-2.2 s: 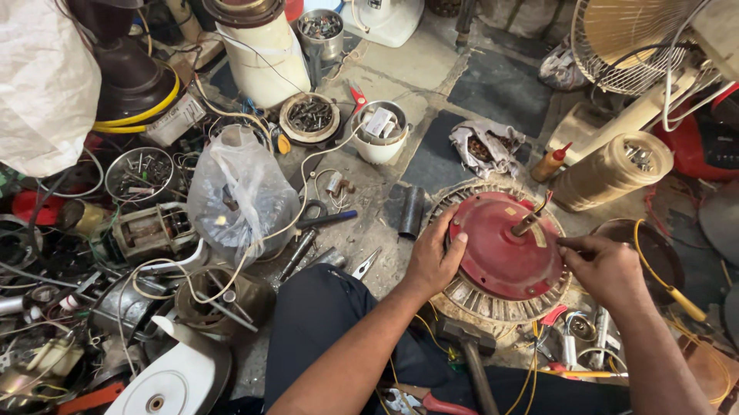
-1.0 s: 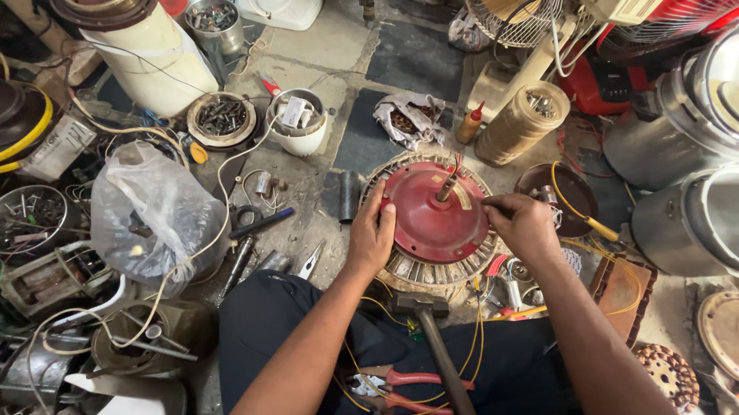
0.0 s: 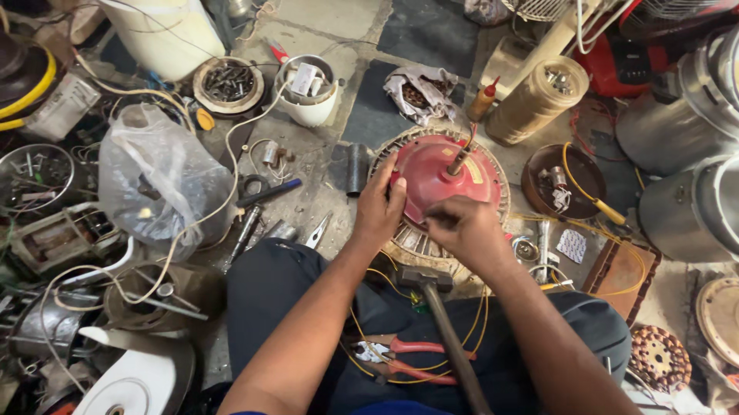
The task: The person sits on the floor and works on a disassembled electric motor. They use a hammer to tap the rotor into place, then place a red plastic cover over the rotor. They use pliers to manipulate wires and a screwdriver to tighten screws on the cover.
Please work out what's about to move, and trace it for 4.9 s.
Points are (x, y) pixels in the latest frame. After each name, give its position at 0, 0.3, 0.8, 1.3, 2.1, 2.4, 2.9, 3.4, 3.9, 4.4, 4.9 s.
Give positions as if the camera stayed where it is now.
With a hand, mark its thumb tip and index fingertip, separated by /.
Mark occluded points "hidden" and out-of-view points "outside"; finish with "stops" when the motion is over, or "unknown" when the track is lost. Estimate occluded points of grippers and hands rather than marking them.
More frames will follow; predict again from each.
right hand: (431, 224)/(428, 215) (430, 227)/(426, 216) (426, 226)/(424, 217) (429, 228)/(428, 220) (429, 227)/(429, 217) (427, 226)/(427, 217) (428, 229)/(430, 223) (424, 229)/(431, 222) (422, 231)/(440, 227) stops

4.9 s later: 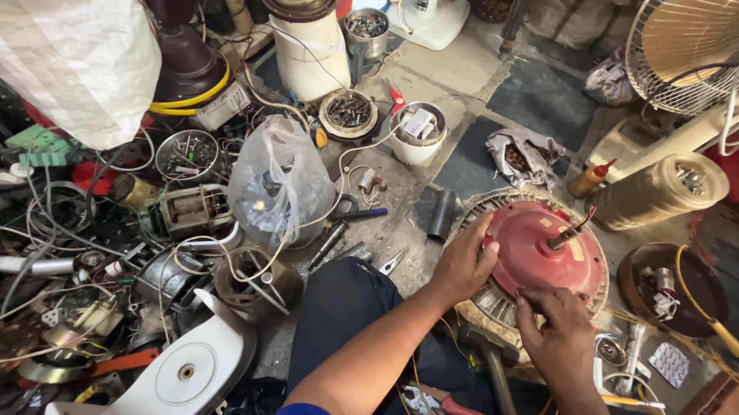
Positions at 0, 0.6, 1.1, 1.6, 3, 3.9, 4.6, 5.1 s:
red round motor cover: (545, 251) (544, 251) (545, 250) (542, 251) (543, 240) (537, 237) (541, 242) (542, 242)
short steel pipe: (356, 252) (356, 252) (356, 252) (356, 252) (389, 265) (415, 233) stops
left hand: (495, 246)/(487, 211) (493, 235)/(492, 212) (495, 237)/(492, 211) (491, 237)/(488, 213) (389, 269)/(394, 265) (490, 250)/(476, 216) stops
right hand: (520, 300)/(527, 296) (513, 290)/(519, 287) (514, 291)/(521, 287) (506, 291)/(516, 286) (526, 281)/(538, 283) (506, 279)/(514, 273) stops

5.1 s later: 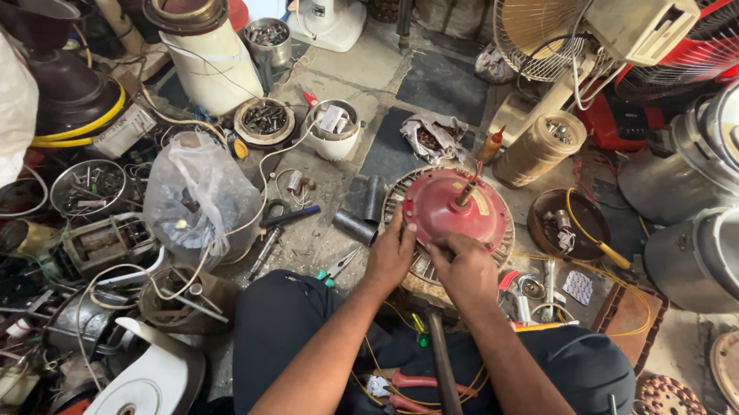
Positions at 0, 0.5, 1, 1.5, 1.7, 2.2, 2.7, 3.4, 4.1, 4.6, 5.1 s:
left hand: (412, 225)/(398, 202) (412, 225)/(397, 202) (379, 234)/(374, 217) (270, 240)/(273, 240) (270, 240)/(273, 242) (270, 243)/(273, 245) (273, 238)/(275, 240) (374, 298)/(370, 292) (374, 311)/(378, 307) (399, 330)/(390, 316) (418, 227)/(398, 202)
right hand: (431, 248)/(438, 243) (432, 249)/(437, 241) (430, 254)/(436, 248) (431, 247)/(437, 243) (435, 247)/(439, 238) (431, 240)/(431, 232) (421, 252)/(427, 244) (403, 290)/(393, 287) (398, 319)/(395, 315) (406, 330)/(400, 324) (462, 310)/(460, 304)

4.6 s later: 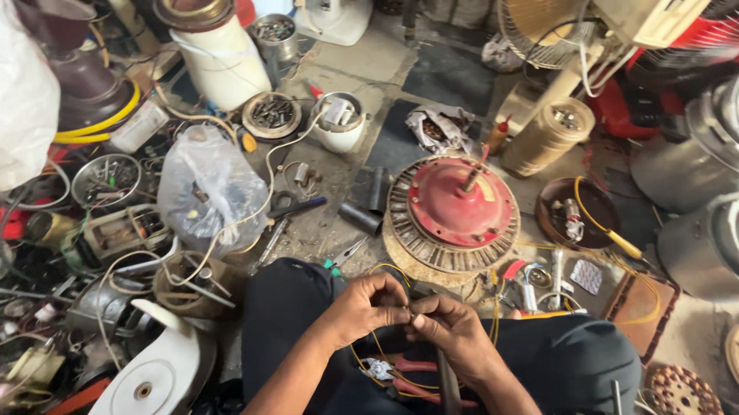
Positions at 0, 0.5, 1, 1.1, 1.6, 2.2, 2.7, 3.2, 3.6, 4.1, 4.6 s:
left hand: (410, 319)/(402, 306) (429, 218)/(408, 193) (424, 168)/(419, 170) (424, 171)/(418, 174) (452, 235)/(426, 226) (345, 234)/(343, 223) (444, 245)/(406, 185) stops
right hand: (417, 319)/(411, 313) (474, 299)/(472, 293) (487, 271)/(485, 258) (477, 257)/(478, 247) (504, 222)/(507, 210) (430, 218)/(433, 210) (425, 215)/(426, 205) (436, 226)/(436, 217) (432, 219)/(433, 210) (422, 206)/(427, 199) (420, 204)/(425, 197)

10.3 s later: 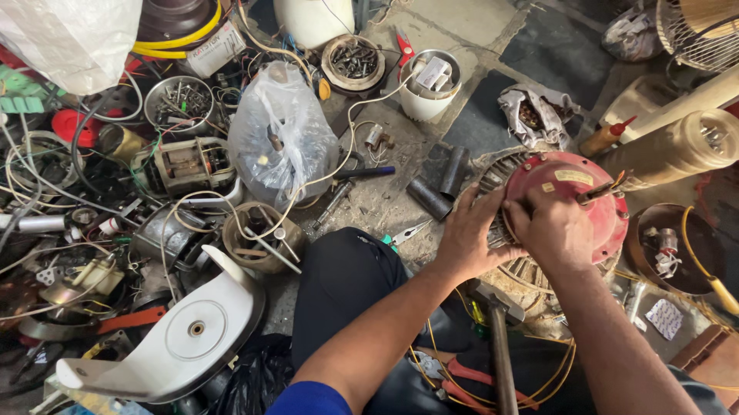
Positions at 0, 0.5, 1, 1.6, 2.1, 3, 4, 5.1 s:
left hand: (524, 256)/(503, 189) (523, 253)/(503, 191) (520, 252)/(507, 192) (334, 188)/(333, 189) (340, 192)/(343, 185) (390, 175)/(380, 171) (422, 202)/(427, 193) (520, 196)/(512, 185)
right hand: (509, 203)/(523, 203) (501, 194)/(524, 198) (509, 196)/(524, 196) (493, 331)/(496, 307) (490, 330)/(490, 311) (510, 317)/(510, 304) (478, 317)/(494, 305) (542, 301)/(559, 297)

